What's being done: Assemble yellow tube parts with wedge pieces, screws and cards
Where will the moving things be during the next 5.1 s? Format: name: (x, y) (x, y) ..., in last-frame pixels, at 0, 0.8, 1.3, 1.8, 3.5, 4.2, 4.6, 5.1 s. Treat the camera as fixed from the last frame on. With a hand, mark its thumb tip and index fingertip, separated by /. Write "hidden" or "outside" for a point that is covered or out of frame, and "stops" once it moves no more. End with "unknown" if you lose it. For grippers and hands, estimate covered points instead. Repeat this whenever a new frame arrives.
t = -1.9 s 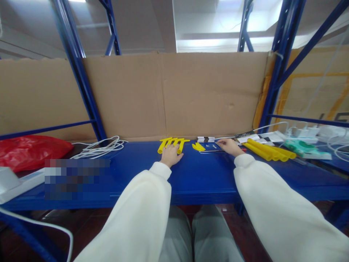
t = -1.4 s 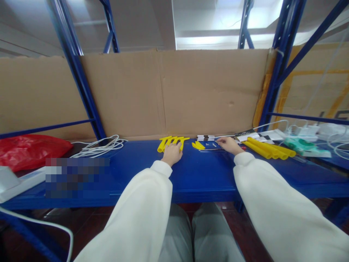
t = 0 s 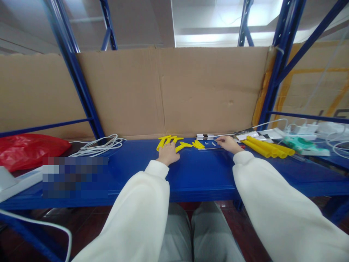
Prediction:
yellow T-shaped tube handle: (179, 148) (176, 152) (177, 153) stops
flat metal blade strip: hidden (219, 143) (220, 143) (219, 143) hidden (187, 145) (189, 145) (189, 147)
left hand: (175, 154)/(175, 144) (178, 153)/(182, 147) (179, 153)/(184, 149) (181, 152)/(185, 149) (181, 153)/(185, 149) (184, 151)/(187, 145) (188, 147)/(190, 148) (188, 149)/(188, 151)
right hand: (218, 141)/(213, 141) (217, 143)/(219, 145) (218, 142)/(222, 144) (218, 143)/(220, 147) unknown

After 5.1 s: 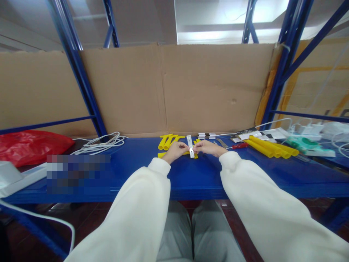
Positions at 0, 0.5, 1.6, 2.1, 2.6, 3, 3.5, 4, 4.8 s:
flat metal blade strip: (190, 146) (191, 147) (194, 149) (194, 149) (194, 151) (195, 150) (199, 151) (194, 146) (193, 148)
left hand: (190, 148)/(190, 150) (189, 149)/(189, 151) (187, 152)/(191, 146) (186, 151)/(193, 149) (188, 153)/(193, 148) (188, 153)/(193, 149) (192, 153)/(199, 149) (187, 150)/(194, 146) (188, 151)/(192, 146)
right hand: (191, 150)/(193, 153) (191, 150)/(194, 152) (195, 151)/(197, 154) (193, 151)/(197, 154) (192, 154)/(197, 156) (191, 149)/(196, 152) (194, 142)/(197, 146) (193, 145)/(194, 147) (191, 149)/(196, 152)

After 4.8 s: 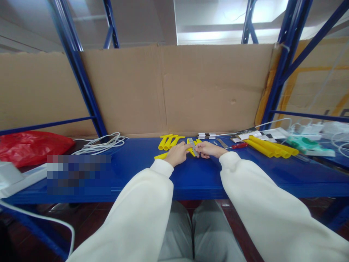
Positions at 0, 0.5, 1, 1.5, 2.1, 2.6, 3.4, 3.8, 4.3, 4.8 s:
yellow wedge piece: hidden (202, 145) (201, 145) (202, 144) (205, 136) (203, 139) (199, 146) (198, 146) (194, 150) (193, 151)
left hand: (188, 151)/(192, 147) (189, 153)/(193, 150) (189, 155)/(193, 152) (189, 155)/(193, 152) (189, 156)/(192, 154) (183, 155)/(191, 152) (185, 154)/(191, 153) (186, 154)/(190, 153) (186, 154)/(189, 148) (185, 155)/(189, 149)
right hand: (192, 149)/(196, 152) (209, 145)/(205, 146) (203, 144)/(203, 146) (208, 144)/(206, 142) (208, 132)/(207, 134) unknown

